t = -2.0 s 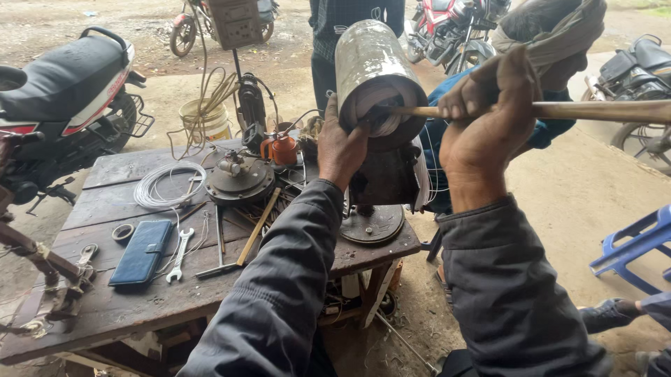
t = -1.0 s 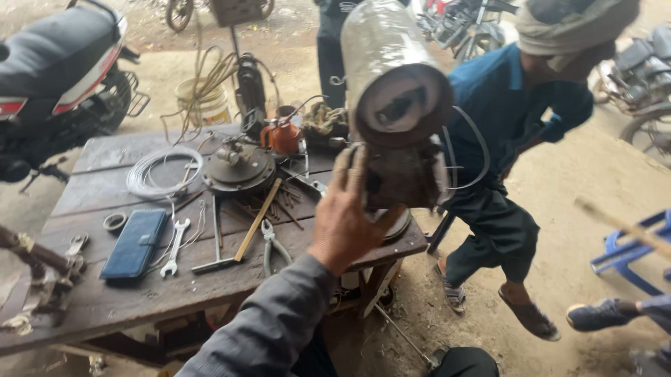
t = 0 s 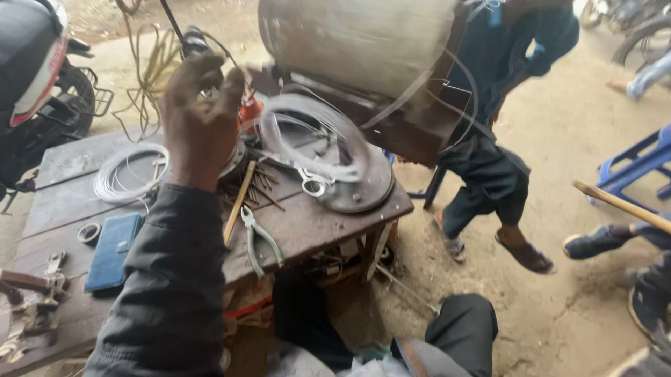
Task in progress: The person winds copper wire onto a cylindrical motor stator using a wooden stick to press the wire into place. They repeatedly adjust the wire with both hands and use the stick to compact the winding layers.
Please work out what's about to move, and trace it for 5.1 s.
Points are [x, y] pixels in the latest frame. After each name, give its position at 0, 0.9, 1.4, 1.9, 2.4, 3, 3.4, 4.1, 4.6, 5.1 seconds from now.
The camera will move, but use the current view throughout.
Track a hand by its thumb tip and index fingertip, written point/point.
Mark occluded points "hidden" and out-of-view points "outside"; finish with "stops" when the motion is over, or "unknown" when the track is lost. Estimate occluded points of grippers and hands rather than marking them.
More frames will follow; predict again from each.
long wooden stick: hidden [597, 215] [592, 213] [590, 216] [576, 218] [498, 251] [496, 257] [521, 198] [478, 116] [583, 105]
cylindrical metal motor stator: [356, 42] [333, 56] [333, 56] [333, 56] [333, 56] [333, 56] [333, 56] [347, 71] [334, 45] [337, 33]
rusty metal swivel stand: [383, 120] [349, 160] [349, 160] [349, 160] [349, 160] [349, 160] [349, 160] [349, 160] [398, 153] [390, 160]
large coil of white winding wire: [312, 138] hidden hidden [286, 136] hidden hidden hidden hidden [293, 118] [298, 114]
white wire lead with sleeve: hidden [309, 239] [315, 188] [287, 244] [368, 242] stops
left hand: [250, 74]/[222, 53] [335, 156]/[323, 153] [341, 135]/[333, 95] [316, 207]/[319, 201] [292, 119]/[322, 88] [342, 114]/[356, 75] [342, 111]/[344, 98] [334, 117]/[335, 97] [377, 126]/[375, 98] [408, 127]/[394, 93]

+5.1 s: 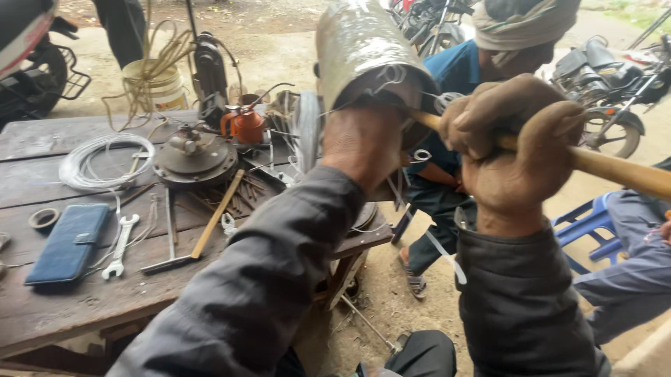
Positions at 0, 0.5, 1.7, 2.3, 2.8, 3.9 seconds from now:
long wooden stick: [577, 158] [548, 155] [513, 134] [496, 173] [512, 152] [438, 112]
cylindrical metal motor stator: [369, 65] [393, 61] [351, 49] [368, 55] [380, 55] [340, 23]
left hand: [409, 159]/[399, 127] [405, 161]/[393, 121] [369, 143]/[360, 130] [412, 131]/[383, 142] [400, 137]/[387, 120] [380, 171]/[371, 152]
right hand: [580, 110]/[472, 132] [586, 125]/[485, 127] [573, 111]/[490, 108] [550, 208]/[534, 191] [570, 147]/[473, 130] [497, 110]/[457, 137]

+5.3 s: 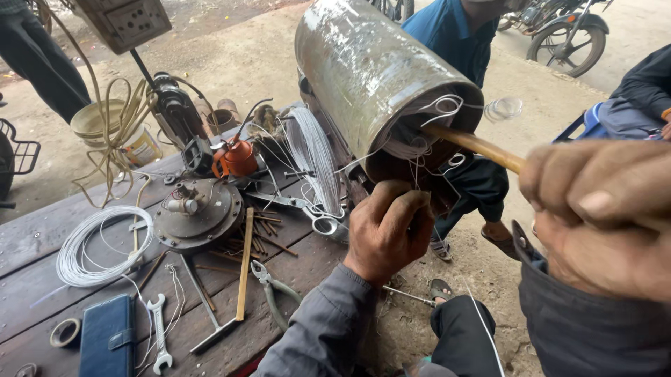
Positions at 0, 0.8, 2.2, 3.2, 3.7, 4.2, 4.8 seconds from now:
long wooden stick: [524, 168] [565, 211] [529, 184] [543, 220] [605, 216] [636, 245] [602, 260]
cylindrical metal motor stator: [383, 86] [387, 85] [388, 81] [387, 81] [388, 80] [362, 79] [368, 91]
rusty metal swivel stand: [435, 188] [435, 188] [435, 188] [435, 188] [435, 188] [414, 203] [427, 204]
left hand: [427, 204]/[422, 194] [425, 202]/[422, 194] [399, 186]/[375, 172] [374, 153]/[316, 104] [364, 131]/[321, 81] [334, 131]/[302, 83] [341, 133]/[308, 86]
right hand: [666, 199]/[571, 186] [648, 207]/[546, 200] [523, 118]/[469, 150] [522, 145]/[454, 157] outside/[574, 189] [653, 212]/[565, 199] [629, 240]/[551, 219]

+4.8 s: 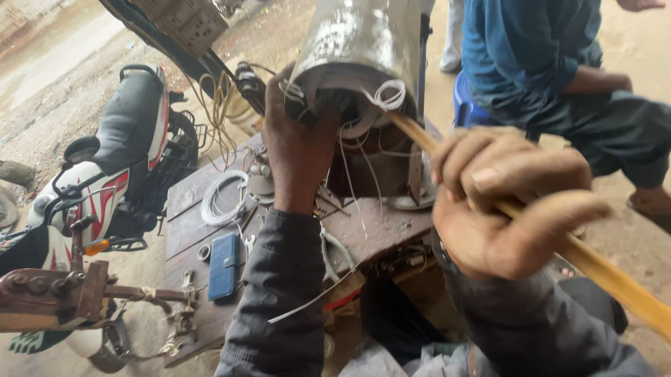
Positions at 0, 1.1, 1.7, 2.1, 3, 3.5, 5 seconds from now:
long wooden stick: [545, 232] [568, 273] [526, 217] [552, 283] [582, 229] [548, 210] [582, 136]
cylindrical metal motor stator: [356, 54] [362, 64] [358, 66] [361, 71] [358, 70] [358, 76] [368, 64]
right hand: [590, 211]/[491, 183] [586, 236]/[464, 231] [509, 136]/[434, 160] [563, 231]/[450, 243] [592, 178]/[481, 188] [573, 174]/[476, 164] outside/[540, 142]

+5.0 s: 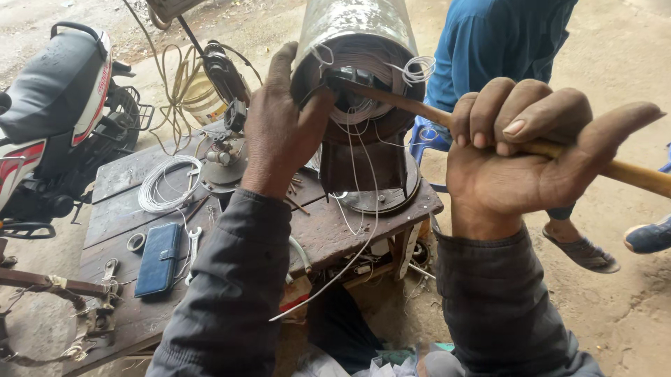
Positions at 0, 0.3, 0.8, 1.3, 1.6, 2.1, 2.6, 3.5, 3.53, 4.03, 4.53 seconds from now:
long wooden stick: [545, 150] [534, 142] [485, 140] [555, 120] [579, 136] [545, 126] [524, 95] [576, 96] [596, 104] [602, 166] [551, 100]
cylindrical metal motor stator: [356, 61] [357, 66] [361, 65] [358, 55] [370, 54] [356, 47] [357, 44] [363, 44] [363, 46] [370, 55] [374, 49]
rusty metal swivel stand: [362, 165] [362, 165] [362, 165] [362, 165] [391, 164] [398, 156] [395, 158] [395, 158] [395, 158] [395, 158] [421, 123]
large coil of white winding wire: hidden hidden hidden hidden hidden [293, 108] [302, 115] [302, 115] [302, 115] [302, 115] [327, 143]
left hand: [327, 88]/[292, 44] [318, 93]/[299, 43] [338, 94]/[301, 45] [335, 83]/[297, 46] [366, 104]/[312, 61] [366, 121]/[368, 81] [375, 120]/[374, 111] [377, 133]/[386, 91] [380, 136]/[387, 92] [321, 178]/[320, 179] [206, 174]/[207, 176]
right hand: [640, 139]/[509, 152] [640, 132]/[529, 145] [610, 162]/[530, 165] [630, 84]/[524, 131] outside/[578, 147] [596, 127]/[506, 135] [546, 111]/[520, 130] outside/[577, 110] outside/[598, 115] [525, 173]/[519, 182] [502, 105]/[513, 113]

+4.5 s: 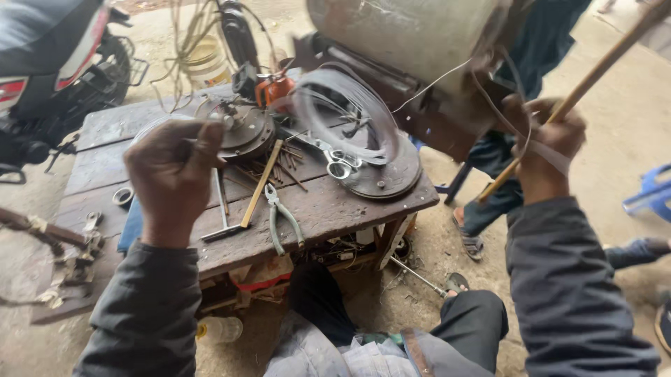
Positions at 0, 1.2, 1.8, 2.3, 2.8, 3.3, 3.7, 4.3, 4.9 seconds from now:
long wooden stick: [566, 107] [612, 193] [596, 203] [635, 119] [542, 44] [508, 65] [513, 76] [544, 41] [526, 45]
cylindrical metal motor stator: [409, 26] [392, 28] [398, 19] [394, 31] [369, 22] [360, 14] [354, 6] [387, 7] [381, 8]
rusty metal swivel stand: [440, 110] [426, 133] [422, 137] [422, 137] [359, 79] [374, 94] [416, 115] [402, 134] [406, 131]
large coil of white winding wire: [346, 115] hidden [450, 125] hidden hidden hidden hidden hidden hidden
left hand: [221, 127]/[220, 130] [445, 116]/[424, 96] [462, 64]/[432, 44] [465, 70]/[441, 62] [430, 114]/[435, 74] [440, 123]/[435, 117] [409, 113]/[402, 119] [395, 130]/[376, 121] [397, 128]/[378, 124]
right hand: [518, 105]/[526, 115] outside outside/[667, 238] outside [582, 16]/[545, 39] [586, 61]/[551, 81] [611, 78]/[562, 86] outside/[426, 14] outside/[449, 53]

